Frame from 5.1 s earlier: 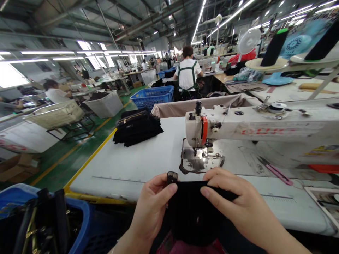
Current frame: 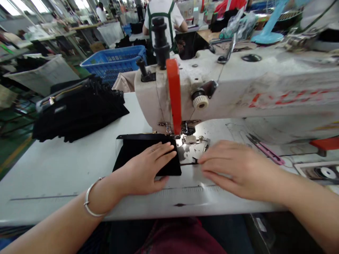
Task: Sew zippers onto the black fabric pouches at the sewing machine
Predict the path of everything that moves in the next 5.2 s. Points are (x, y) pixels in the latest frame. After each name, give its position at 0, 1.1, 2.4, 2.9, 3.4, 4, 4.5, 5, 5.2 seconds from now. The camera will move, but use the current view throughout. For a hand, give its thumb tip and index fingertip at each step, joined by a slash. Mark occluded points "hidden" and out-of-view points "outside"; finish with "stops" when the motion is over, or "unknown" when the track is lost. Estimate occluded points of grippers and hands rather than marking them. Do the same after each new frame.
black zippered fabric pouch: (146, 154) (144, 153) (145, 153) (144, 148) (145, 147) (148, 147) (147, 146) stops
left hand: (166, 173)/(176, 154) (163, 169)/(179, 150) (164, 163)/(176, 151) (163, 156)/(176, 149) (170, 160)/(176, 152) (169, 166)/(176, 164) (170, 157)/(174, 154) (168, 151)/(173, 146) (171, 155)/(176, 150)
right hand: (202, 172)/(198, 174) (189, 143)/(184, 141) (187, 169)/(178, 168) (186, 170)/(177, 168) (185, 171)/(178, 169) (191, 168)/(186, 172) (179, 163)/(177, 162) (180, 158)/(175, 158) (181, 158)/(177, 160)

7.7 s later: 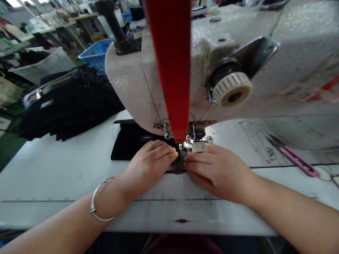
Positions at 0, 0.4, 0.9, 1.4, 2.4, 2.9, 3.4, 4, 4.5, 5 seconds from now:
black zippered fabric pouch: (143, 140) (144, 140) (143, 136) (140, 126) (142, 191) (152, 185) (153, 176) stops
left hand: (174, 160)/(179, 157) (173, 162)/(179, 158) (169, 159)/(178, 156) (170, 142)/(176, 145) (159, 154)/(177, 148) (171, 168)/(179, 156) (181, 229)/(183, 195) (171, 224)/(183, 219) (171, 220)/(184, 218) (167, 219)/(196, 210)
right hand: (189, 169)/(184, 168) (191, 166)/(181, 161) (189, 166)/(181, 159) (187, 159)/(179, 149) (181, 173)/(169, 161) (183, 171)/(176, 165) (186, 224)/(183, 214) (187, 237)/(182, 235) (195, 242)/(189, 240) (208, 224)/(200, 216)

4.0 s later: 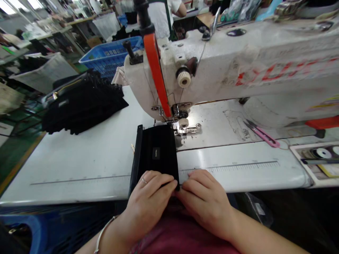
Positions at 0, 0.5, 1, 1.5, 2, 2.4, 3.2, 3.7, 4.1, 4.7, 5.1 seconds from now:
pink thread snips: (262, 133) (262, 133) (262, 133) (260, 133) (175, 183) (174, 181) (189, 183) (249, 139) stops
left hand: (169, 187)/(178, 184) (169, 186)/(179, 183) (166, 186)/(187, 177) (164, 174)/(170, 176) (157, 174)/(163, 176) (159, 175)/(165, 176) (163, 177)/(173, 174) (172, 182)/(179, 180) (172, 187)/(181, 185) (168, 189)/(178, 188) (170, 194)/(177, 190)
right hand: (181, 195)/(178, 196) (187, 198)/(182, 197) (195, 182)/(190, 179) (254, 134)/(251, 129) (180, 188)/(177, 196) (180, 187)/(178, 194) (198, 183)/(192, 183) (193, 188)/(188, 184) (181, 194)/(178, 195) (187, 195)/(181, 196) (185, 195)/(181, 195)

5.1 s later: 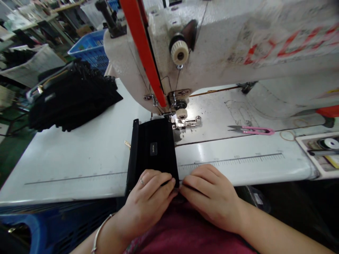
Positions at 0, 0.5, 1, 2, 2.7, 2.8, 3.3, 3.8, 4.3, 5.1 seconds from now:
black zippered fabric pouch: (153, 151) (152, 148) (151, 133) (145, 113) (140, 108) (138, 108) (131, 135) (143, 149) (144, 146) (141, 129)
left hand: (169, 190)/(177, 186) (167, 191)/(180, 187) (167, 169)/(176, 168) (167, 134)/(171, 134) (164, 124)/(169, 127) (164, 125)/(169, 128) (160, 135)/(169, 132) (174, 151)/(176, 138) (175, 162)/(176, 146) (169, 142)/(174, 133)
right hand: (185, 191)/(180, 191) (181, 188)/(174, 187) (181, 168)/(173, 165) (179, 139)/(174, 133) (177, 136)/(174, 131) (177, 136)/(173, 131) (178, 138)/(174, 135) (183, 139)/(175, 137) (183, 141)/(177, 139) (186, 138)/(177, 136)

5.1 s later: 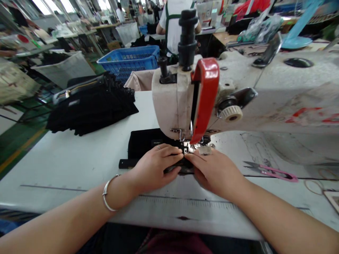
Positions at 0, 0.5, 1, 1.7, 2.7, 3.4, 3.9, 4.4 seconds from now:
black zippered fabric pouch: (153, 147) (151, 133) (150, 140) (150, 135) (144, 139) (150, 167) (143, 165) (144, 161)
pink thread snips: (272, 171) (272, 171) (272, 171) (272, 171) (272, 171) (272, 171) (272, 171) (253, 168)
left hand: (179, 166)/(185, 157) (173, 154)/(178, 149) (180, 158)/(184, 157) (181, 150)/(183, 150) (178, 151)/(180, 150) (155, 229)/(165, 191) (160, 187)/(166, 179) (183, 162)/(184, 157)
right hand: (196, 165)/(188, 159) (202, 152)/(202, 151) (190, 159)/(185, 160) (190, 153)/(186, 150) (185, 154)/(185, 154) unknown

